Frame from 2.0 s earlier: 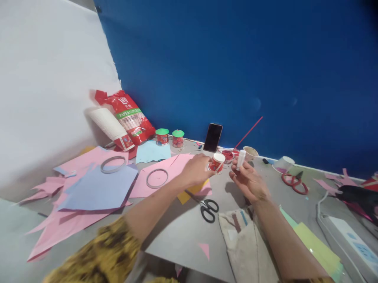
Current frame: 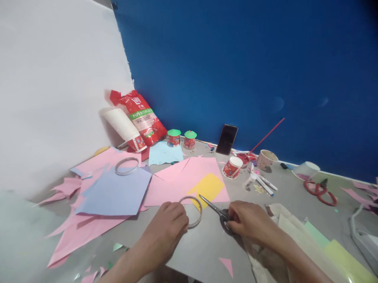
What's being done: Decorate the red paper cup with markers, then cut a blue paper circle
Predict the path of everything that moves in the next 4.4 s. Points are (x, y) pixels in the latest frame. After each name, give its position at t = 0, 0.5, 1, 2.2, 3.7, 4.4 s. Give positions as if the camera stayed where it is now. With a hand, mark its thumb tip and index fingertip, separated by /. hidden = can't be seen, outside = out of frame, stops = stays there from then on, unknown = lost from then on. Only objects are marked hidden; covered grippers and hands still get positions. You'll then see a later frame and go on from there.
thin gray ring: (190, 212) (195, 221) (195, 221) (227, 218) (204, 198) (204, 196)
black-handled scissors: (221, 213) (223, 197) (226, 194) stops
lavender-blue paper sheet: (115, 193) (143, 192) (167, 191) (200, 215) (204, 230) (207, 226)
right hand: (234, 223)/(234, 223) (230, 210)/(225, 206) (233, 204)/(232, 205) (239, 215)/(240, 220) (222, 230)/(225, 232) (224, 228)/(228, 233)

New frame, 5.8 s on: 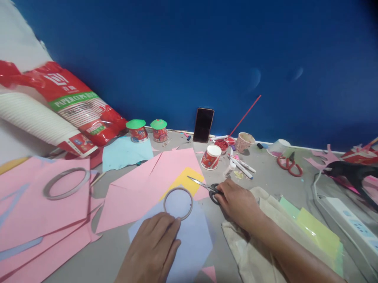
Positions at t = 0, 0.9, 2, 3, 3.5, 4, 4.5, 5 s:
thin gray ring: (178, 204) (178, 204) (186, 206) (179, 204) stops
lavender-blue paper sheet: (184, 236) (183, 239) (178, 227) (184, 241) (182, 237) (183, 233) (184, 249) (183, 246)
white marker with red tip: hidden hidden hidden hidden hidden (241, 162) (222, 180) (193, 189)
left hand: (173, 235)/(183, 224) (174, 233)/(183, 224) (185, 236)/(192, 228) (174, 240)/(183, 225) (176, 237)/(182, 223) (175, 238)/(181, 222) (176, 239)/(183, 225) (175, 238)/(182, 227)
right hand: (219, 194)/(218, 194) (199, 224)/(189, 217) (212, 222)/(191, 217) (220, 201)/(222, 210) (261, 165)/(259, 169) (245, 164)/(246, 162) (225, 179)/(221, 177) (190, 191)/(191, 190)

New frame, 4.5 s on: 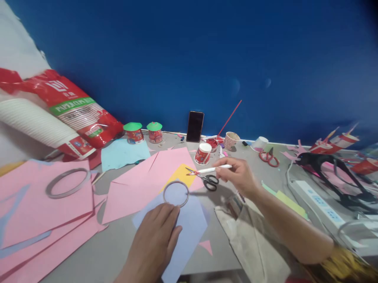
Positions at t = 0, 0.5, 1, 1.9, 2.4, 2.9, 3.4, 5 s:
thin gray ring: (176, 194) (177, 194) (176, 195) (177, 194) (179, 194) (178, 194) (178, 195) (133, 180)
lavender-blue paper sheet: (183, 228) (182, 227) (183, 225) (183, 229) (183, 229) (182, 228) (180, 228) (169, 221)
white marker with red tip: (213, 169) (187, 179) (181, 183) (181, 183) (175, 187) (170, 187) (172, 178) (242, 156)
left hand: (176, 221)/(181, 210) (175, 222)/(180, 212) (174, 222)/(180, 211) (175, 224)/(180, 211) (175, 223)/(179, 215) (175, 222)/(179, 212) (174, 222)/(177, 214) (153, 206)/(146, 204)
right hand: (215, 167)/(212, 167) (186, 180)/(187, 180) (180, 185)/(180, 186) (183, 183)/(182, 184) (178, 186)/(178, 187) (171, 184)/(173, 186) (171, 175)/(173, 176) (238, 157)/(237, 161)

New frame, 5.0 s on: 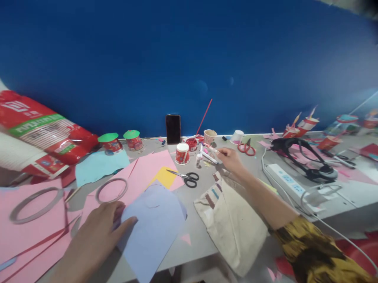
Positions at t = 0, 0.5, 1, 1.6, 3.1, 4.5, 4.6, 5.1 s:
black-handled scissors: (185, 177) (185, 177) (184, 176) (184, 165) (171, 175) (175, 179) stops
lavender-blue paper sheet: (151, 226) (150, 223) (148, 220) (145, 214) (151, 205) (149, 205) (148, 206) (144, 210)
white marker with red tip: (215, 151) (206, 158) stops
left hand: (132, 213)/(126, 214) (131, 213)/(120, 224) unknown
right hand: (214, 153)/(215, 157) (211, 160)/(211, 160) (190, 184)/(192, 183) (187, 180)/(186, 179) (178, 186)/(188, 196) (175, 195)/(189, 197) (175, 195)/(189, 197) (175, 199)/(190, 198)

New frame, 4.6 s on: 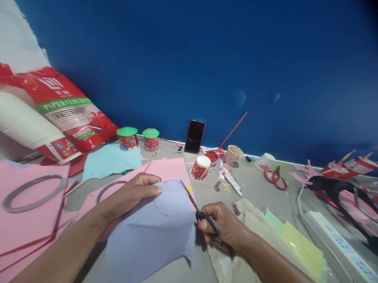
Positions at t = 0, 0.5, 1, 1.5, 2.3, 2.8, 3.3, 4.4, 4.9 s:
black-handled scissors: (198, 211) (197, 213) (197, 214) (197, 217) (198, 225) (197, 228) (197, 230) (198, 210) (225, 185)
lavender-blue paper sheet: (154, 232) (148, 237) (146, 241) (141, 245) (129, 259) (124, 264) (120, 273) (155, 277) (174, 210)
left hand: (165, 191)/(152, 197) (161, 194)/(153, 193) (161, 198)/(156, 196) (161, 201)/(155, 200) (155, 207)/(153, 205) (155, 211)/(154, 206) (156, 215)/(155, 211) unknown
right hand: (190, 228)/(204, 231) (191, 235)/(205, 233) (191, 237)/(204, 235) (192, 237)/(204, 237) (197, 250)/(206, 243) (199, 251)/(207, 246) (197, 259)/(207, 249) (183, 243)/(194, 221) (209, 196)/(208, 190)

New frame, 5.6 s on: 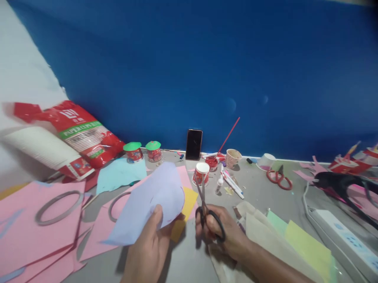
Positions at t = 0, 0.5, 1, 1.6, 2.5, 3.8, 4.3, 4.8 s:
black-handled scissors: (204, 207) (199, 221) (198, 221) (199, 222) (199, 221) (198, 225) stops
left hand: (171, 200)/(174, 203) (173, 211)/(174, 212) (175, 224)/(172, 213) (172, 215)/(176, 210) (170, 215)/(167, 208) (165, 215)/(164, 211) unknown
right hand: (204, 218)/(196, 226) (201, 243)/(200, 246) (200, 242)/(201, 245) (198, 244)/(204, 245) (197, 244)/(205, 246) (192, 257)/(204, 248) stops

